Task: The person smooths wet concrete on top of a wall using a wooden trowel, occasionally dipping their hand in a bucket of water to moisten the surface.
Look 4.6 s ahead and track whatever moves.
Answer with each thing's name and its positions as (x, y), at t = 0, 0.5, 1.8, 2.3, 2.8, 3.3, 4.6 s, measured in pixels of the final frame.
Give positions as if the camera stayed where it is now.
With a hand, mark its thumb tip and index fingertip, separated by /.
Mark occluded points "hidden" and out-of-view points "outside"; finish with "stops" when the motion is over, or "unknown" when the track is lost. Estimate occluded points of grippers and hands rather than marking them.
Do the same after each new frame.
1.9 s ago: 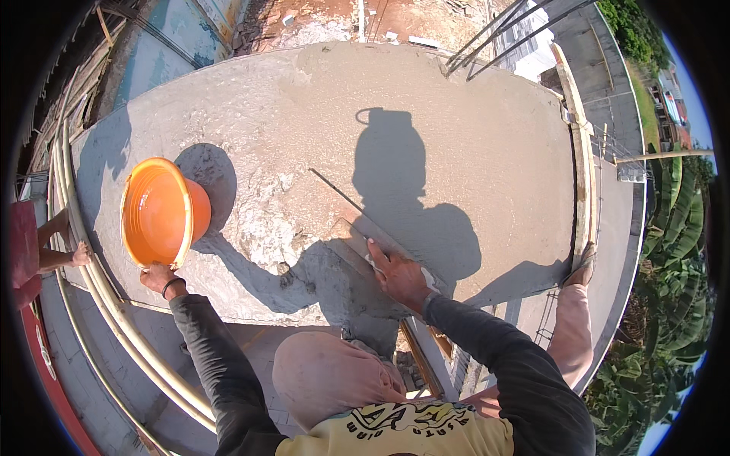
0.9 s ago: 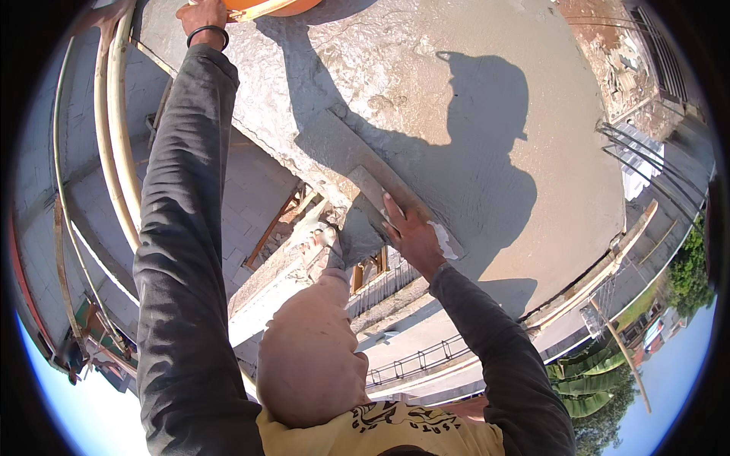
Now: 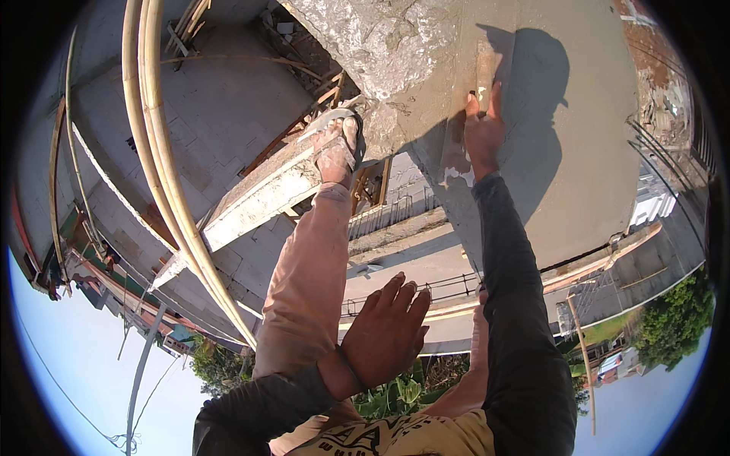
wooden trowel: (484, 100) (408, 103) (414, 53) (452, 77) (478, 59) (490, 48) (432, 86)
left hand: (422, 332)/(425, 294) (440, 339)/(443, 301) (451, 378)/(477, 343) (409, 338)/(446, 312) (445, 368)/(472, 332) (467, 361)/(516, 332) (440, 377)/(476, 334)
right hand: (468, 98)/(495, 81) (412, 132)/(416, 103) (426, 75)/(420, 43) (445, 87)/(448, 58) (474, 68)/(479, 42) (482, 55)/(499, 36) (434, 108)/(437, 80)

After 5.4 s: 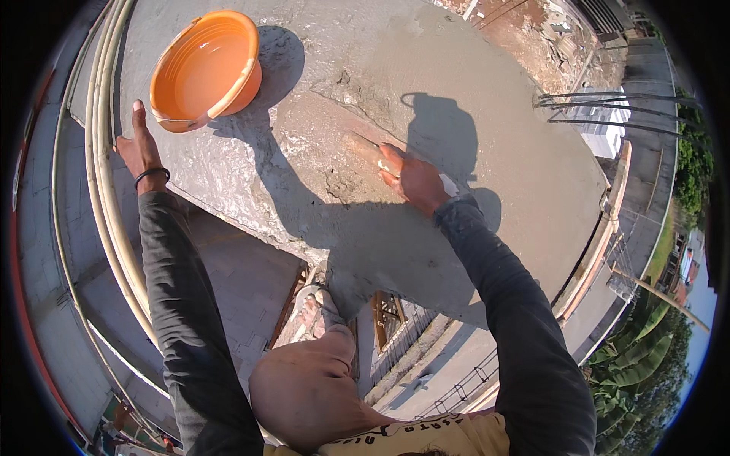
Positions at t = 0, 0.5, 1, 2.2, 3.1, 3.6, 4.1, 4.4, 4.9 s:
wooden trowel: (374, 150) (386, 175) (377, 136) (363, 154) (372, 123) (377, 116) (384, 115) (407, 62) (410, 47)
left hand: (139, 105)/(125, 130) (187, 102)/(176, 105) (186, 108)/(187, 106) (191, 113)/(176, 115) (186, 109)/(180, 110) (175, 112)/(179, 110) (182, 112)/(171, 118) stops
right hand: (387, 177)/(387, 149) (388, 201)/(399, 174) (374, 159)/(386, 134) (360, 168)/(377, 137) (383, 143)/(385, 116) (373, 134)/(385, 106) (378, 106)/(392, 83) (403, 55)/(421, 42) (407, 56)/(423, 41)

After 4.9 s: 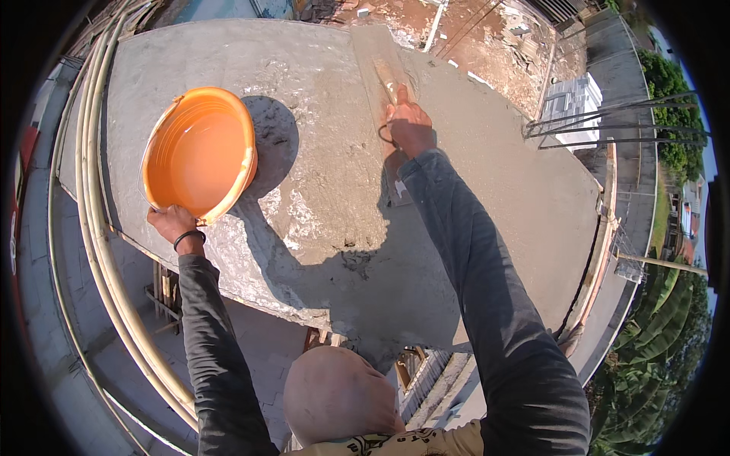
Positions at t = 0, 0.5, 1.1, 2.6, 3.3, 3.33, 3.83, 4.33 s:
wooden trowel: (390, 105) (391, 165) (430, 157) (402, 103) (465, 125) (446, 122) (439, 200) (364, 187)
right hand: (389, 115)/(402, 96) (392, 184)/(395, 151) (427, 158)/(440, 132) (394, 98)/(414, 81) (470, 129)/(482, 109) (461, 127)/(472, 107) (445, 200)/(455, 170) (352, 212)/(353, 176)

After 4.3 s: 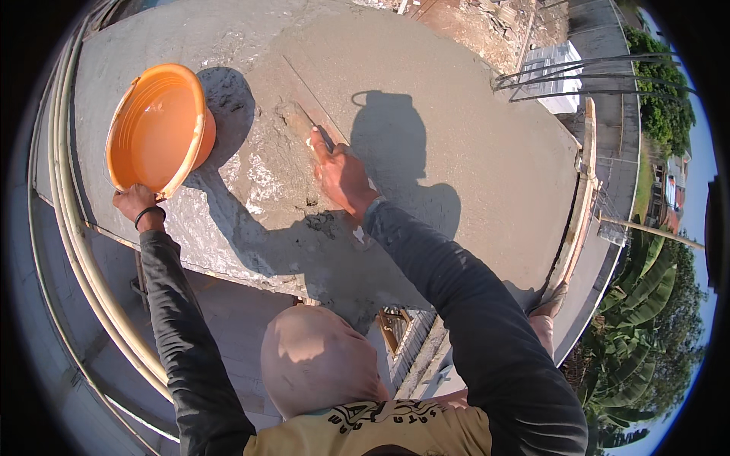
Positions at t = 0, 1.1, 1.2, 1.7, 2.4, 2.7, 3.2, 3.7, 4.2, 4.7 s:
wooden trowel: (321, 142) (336, 190) (330, 234) (468, 236) (487, 217) (529, 187) (510, 250) (414, 258) (585, 299) (585, 299)
orange plastic bucket: (161, 131) (149, 131) (147, 133) (138, 139) (136, 136) (120, 139) (137, 146) (162, 139) (538, 270) (620, 286)
left hand: (123, 188)/(123, 188) (125, 176)/(126, 177) (124, 179)/(125, 181) (119, 202)/(119, 201) (119, 192)/(117, 194) (104, 201)/(97, 200) (76, 181)/(73, 177) unknown
right hand: (310, 170)/(308, 132) (319, 217)/(312, 185) (332, 258)/(326, 224) (459, 244)/(475, 235) (455, 227)/(475, 206) (519, 193)/(532, 181) (489, 267)/(510, 254) (396, 283)/(397, 252) (530, 275)/(533, 253) (512, 243)/(504, 246)

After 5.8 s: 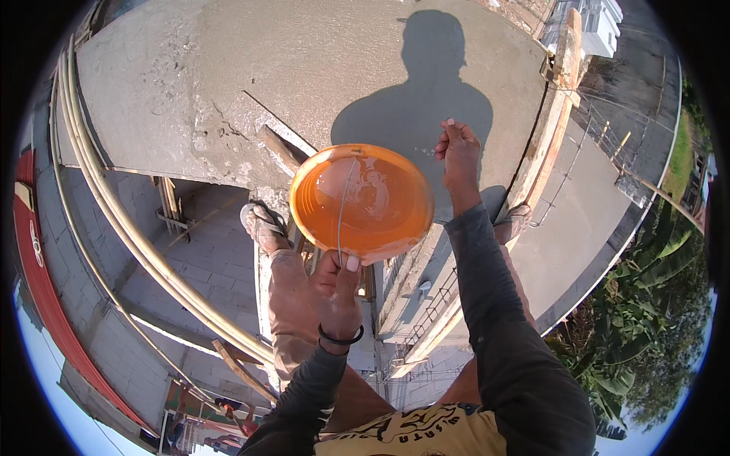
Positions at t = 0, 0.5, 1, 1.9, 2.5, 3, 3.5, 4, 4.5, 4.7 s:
wooden trowel: (283, 142) (283, 142) (283, 142) (286, 148) (232, 134) (233, 148) (255, 140) (287, 91) (314, 92) (321, 74)
orange plastic bucket: (360, 203) (284, 207) (338, 162) (142, 188) (132, 122) (134, 115) (132, 115) (133, 109) stops
left hand: (351, 254)/(352, 273) (287, 268)/(295, 272) (253, 222)/(274, 248) (95, 213)/(105, 217) (82, 130)/(88, 132) (86, 130)/(91, 124) (90, 139)/(93, 137) (68, 123)/(63, 140) (158, 28)/(138, 40) (164, 22)/(143, 31)
right hand: (450, 118)/(443, 129) (285, 194)/(293, 195) (490, 34)/(491, 34) (306, 168)/(315, 141) (246, 149)/(236, 129) (246, 169)/(235, 149) (262, 154)/(256, 133) (288, 101)/(292, 77) (313, 110)/(321, 87) (319, 92)/(329, 69)

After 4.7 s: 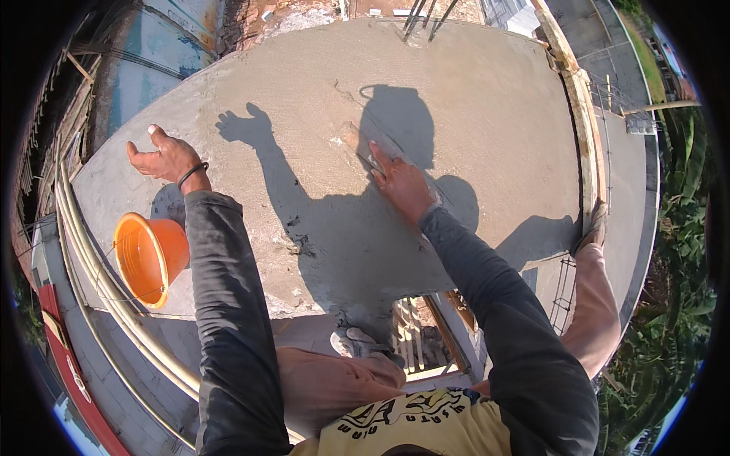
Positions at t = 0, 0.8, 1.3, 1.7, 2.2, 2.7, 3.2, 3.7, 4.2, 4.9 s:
wooden trowel: (374, 154) (453, 136) (498, 117) (536, 98) (536, 87) (545, 86) (514, 109) (524, 95) (566, 176) (570, 179)
left hand: (155, 125)/(132, 144) (228, 135)/(200, 132) (267, 107)/(239, 97) (293, 65)/(264, 53) outside outside outside outside outside outside
right hand: (376, 177)/(376, 146) (447, 162)/(450, 136) (474, 137)/(482, 115) (522, 97)/(532, 87) (520, 84)/(529, 75) (534, 81)/(543, 74) (480, 123)/(488, 102) (501, 92)/(499, 81) (509, 193)/(525, 181) (524, 189)/(536, 181)

